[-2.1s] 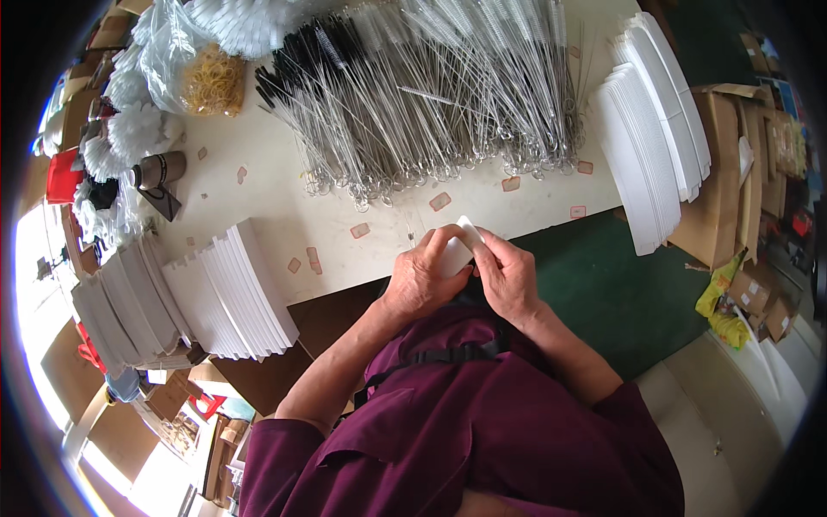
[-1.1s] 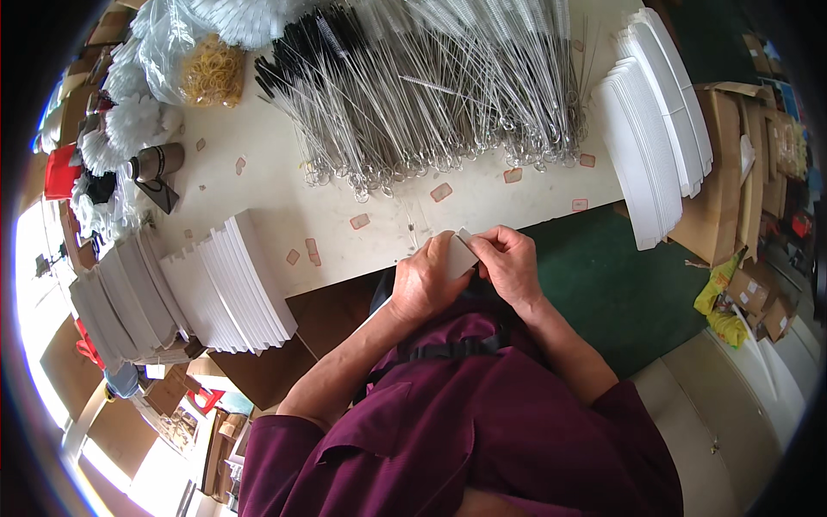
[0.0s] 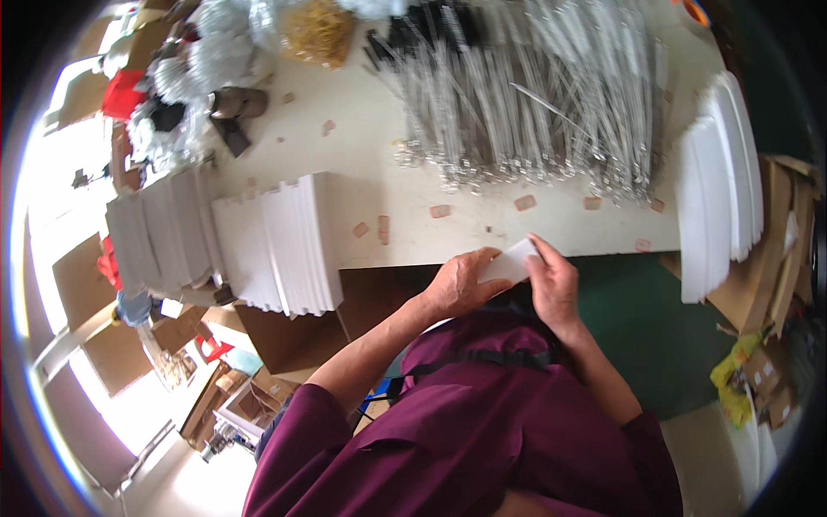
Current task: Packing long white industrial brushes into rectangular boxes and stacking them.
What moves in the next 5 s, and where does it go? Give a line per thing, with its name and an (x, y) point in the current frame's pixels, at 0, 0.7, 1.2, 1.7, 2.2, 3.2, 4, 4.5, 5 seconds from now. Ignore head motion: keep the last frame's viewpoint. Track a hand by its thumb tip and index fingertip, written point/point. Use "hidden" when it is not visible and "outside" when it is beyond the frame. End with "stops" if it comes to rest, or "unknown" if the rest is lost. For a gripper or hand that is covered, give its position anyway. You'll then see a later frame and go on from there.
long white cardboard box: (501, 269) (330, 242) (336, 232) stops
long white cardboard box: hidden hidden (686, 206) (687, 208) (589, 198) (486, 235) (459, 231) (468, 242) (483, 251)
left hand: (501, 284)/(495, 256) (322, 220)/(298, 199) (392, 227)/(385, 202) (454, 229)/(457, 201) (567, 262)/(594, 211) (527, 263)/(545, 213) (511, 247)/(523, 210) (511, 258)/(518, 224) (490, 276)/(497, 235)
right hand: (531, 256)/(531, 235) (620, 249)/(627, 241) (681, 260)/(705, 243) (687, 269)/(708, 250) (629, 267)/(647, 228) (578, 232)/(586, 215) (552, 244)/(546, 239) (547, 257)/(568, 223) (541, 272)/(550, 237)

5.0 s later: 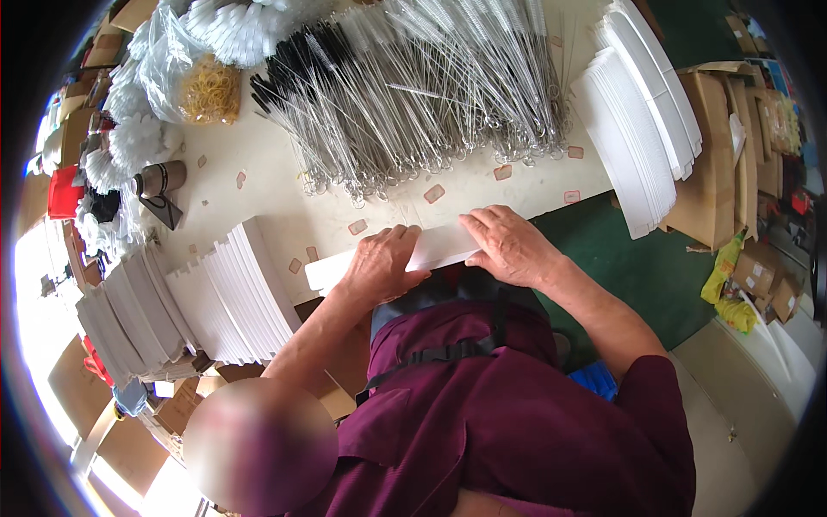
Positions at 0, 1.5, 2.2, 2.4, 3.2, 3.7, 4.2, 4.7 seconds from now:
long white cardboard box: (407, 253) (450, 271) (447, 275) (449, 276) (452, 271) (391, 295) (414, 261) (409, 292)
left hand: (421, 275)/(416, 233) (445, 278)/(436, 292) (430, 284)/(416, 291) (409, 296)/(398, 300) (399, 299)/(390, 297) (445, 257)/(433, 258) (445, 266)/(419, 229) (458, 262)/(431, 221)
right hand: (469, 256)/(466, 219) (449, 247)/(475, 251) (460, 238)/(486, 247) (467, 236)/(492, 246) (482, 219)/(507, 230) (466, 197)/(481, 199) (463, 237)/(463, 217) (454, 245)/(448, 247)

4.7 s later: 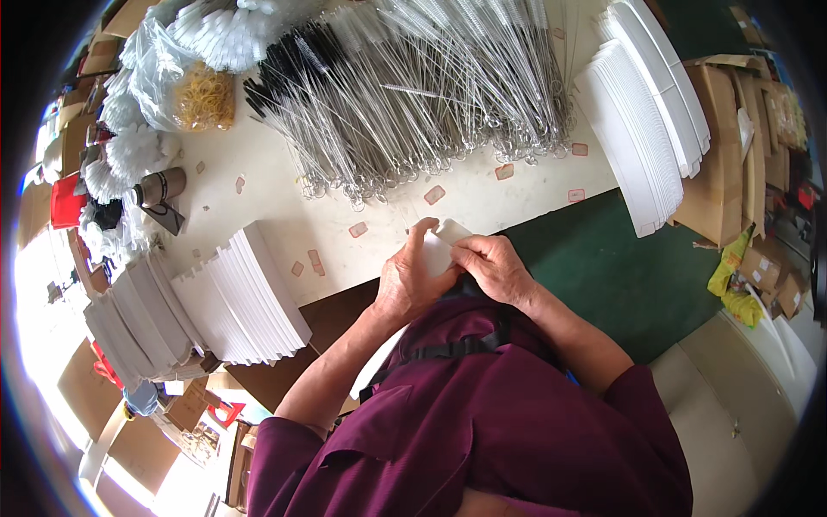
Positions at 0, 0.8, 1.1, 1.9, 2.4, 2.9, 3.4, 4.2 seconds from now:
long white cardboard box: (411, 295) (437, 266) (444, 269) (442, 272) (440, 272) (434, 273) (396, 306) (357, 264)
left hand: (459, 265)/(432, 223) (458, 268)/(433, 230) (463, 270)/(437, 241) (456, 273)/(437, 245) (445, 277)/(433, 246) (440, 277)/(429, 247) (408, 293)/(402, 285) (367, 258)/(367, 236)
right hand: (455, 248)/(449, 249) (457, 249)/(455, 245) (453, 250)/(457, 250) (454, 258)/(456, 250) (440, 278)/(440, 238) (437, 280)/(435, 239) (438, 258)/(434, 238) (559, 178)/(568, 164)

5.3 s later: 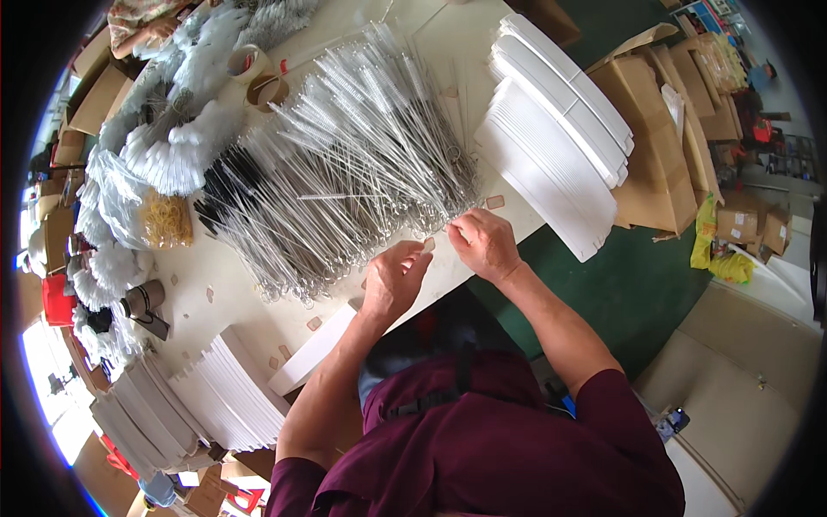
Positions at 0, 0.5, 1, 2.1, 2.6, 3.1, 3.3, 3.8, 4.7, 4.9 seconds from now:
bunch of long wire brushes: hidden hidden (432, 192) (242, 265) (320, 327) (360, 307) (400, 290) (418, 273) (395, 272) (337, 257)
left hand: (427, 258)/(421, 248) (441, 224)/(435, 230) (436, 228)/(429, 233) (174, 316)/(194, 305) (249, 299)/(254, 308) (286, 298)/(291, 302) (291, 285)/(293, 284) (346, 263)/(333, 262) (322, 279)/(318, 282) (303, 286)/(297, 290)
right hand: (453, 226)/(460, 230) (463, 216)/(467, 207) (461, 198)/(465, 186) (418, 184)/(414, 153) (313, 320)/(307, 331) (378, 313)/(382, 325) (399, 295)/(400, 309) (414, 270)/(410, 288) (381, 257)/(380, 277) (323, 237)/(319, 254)

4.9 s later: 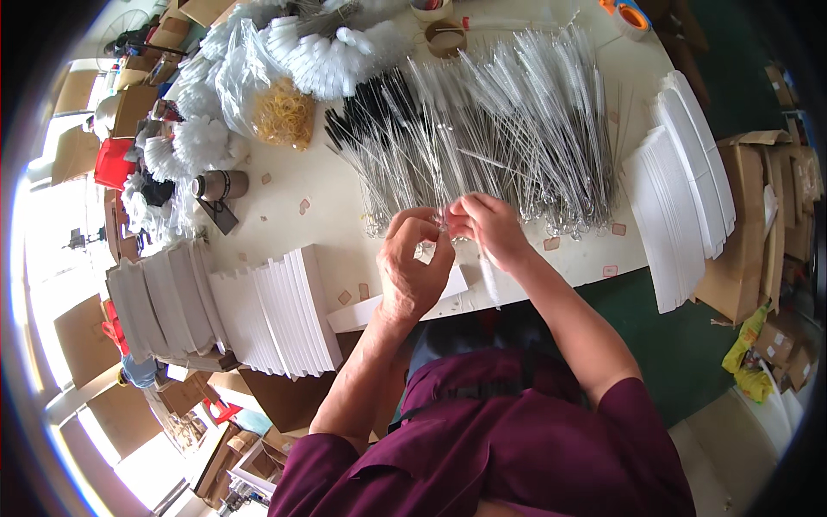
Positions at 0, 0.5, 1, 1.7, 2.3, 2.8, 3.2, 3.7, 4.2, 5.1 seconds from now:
bunch of long wire brushes: (470, 220) (461, 191) (504, 198) (539, 232) (449, 231) (429, 216) (449, 212) (460, 248) (511, 265) (539, 261)
left hand: (438, 233)/(432, 234) (304, 206)/(303, 211) (362, 257)/(349, 261) (399, 236)/(389, 220) (392, 227)/(388, 232) (212, 219)/(228, 228) (194, 264)/(210, 276) (359, 243)/(364, 262) (362, 217)/(374, 240) (534, 370)/(542, 360)
right hand: (465, 195)/(454, 209) (455, 158)/(443, 170) (499, 167)/(485, 179) (538, 212)/(524, 224) (437, 208)/(429, 225) (418, 187)/(411, 201) (434, 199)/(436, 219) (450, 230)/(452, 253) (506, 233)/(496, 252) (537, 228)/(515, 232)

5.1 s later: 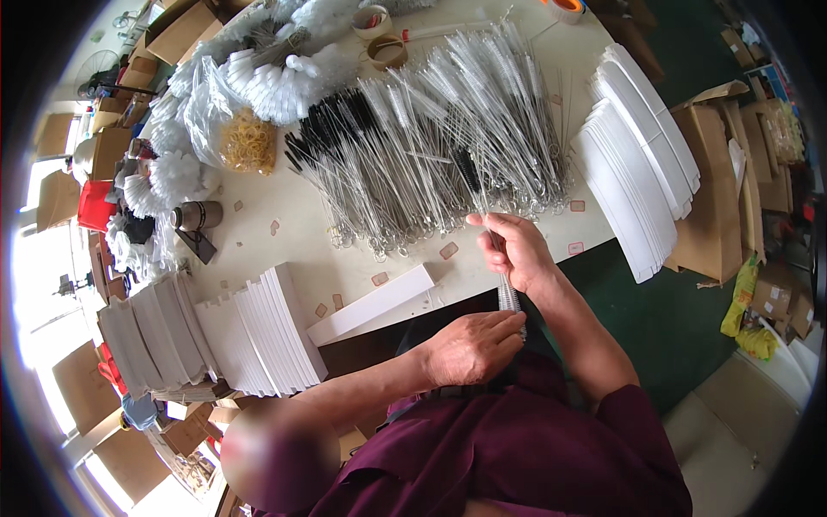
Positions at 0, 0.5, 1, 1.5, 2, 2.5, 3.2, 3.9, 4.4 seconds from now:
long white cardboard box: (372, 305) (374, 304) (320, 272) (309, 250) (312, 255) (310, 257) (352, 259) (373, 319) (386, 323)
bunch of long wire brushes: (495, 244) (507, 250) (487, 265) (475, 299) (479, 301) (479, 301) (475, 294) (510, 271) (481, 279)
left hand: (508, 353)/(513, 340) (387, 325)/(369, 295) (340, 272)/(340, 261) (286, 224)/(297, 211) (295, 234)/(307, 220) (289, 238)/(303, 223) (345, 241)/(366, 234) (428, 322)/(419, 296) (427, 318)/(419, 293)
right hand: (490, 214)/(470, 222) (502, 229)/(490, 249) (487, 257)/(479, 277) (476, 301)/(475, 311) (476, 300)/(478, 312) (476, 301)/(479, 312) (436, 287)/(437, 264) (441, 322)/(446, 287) (499, 229)/(516, 242)

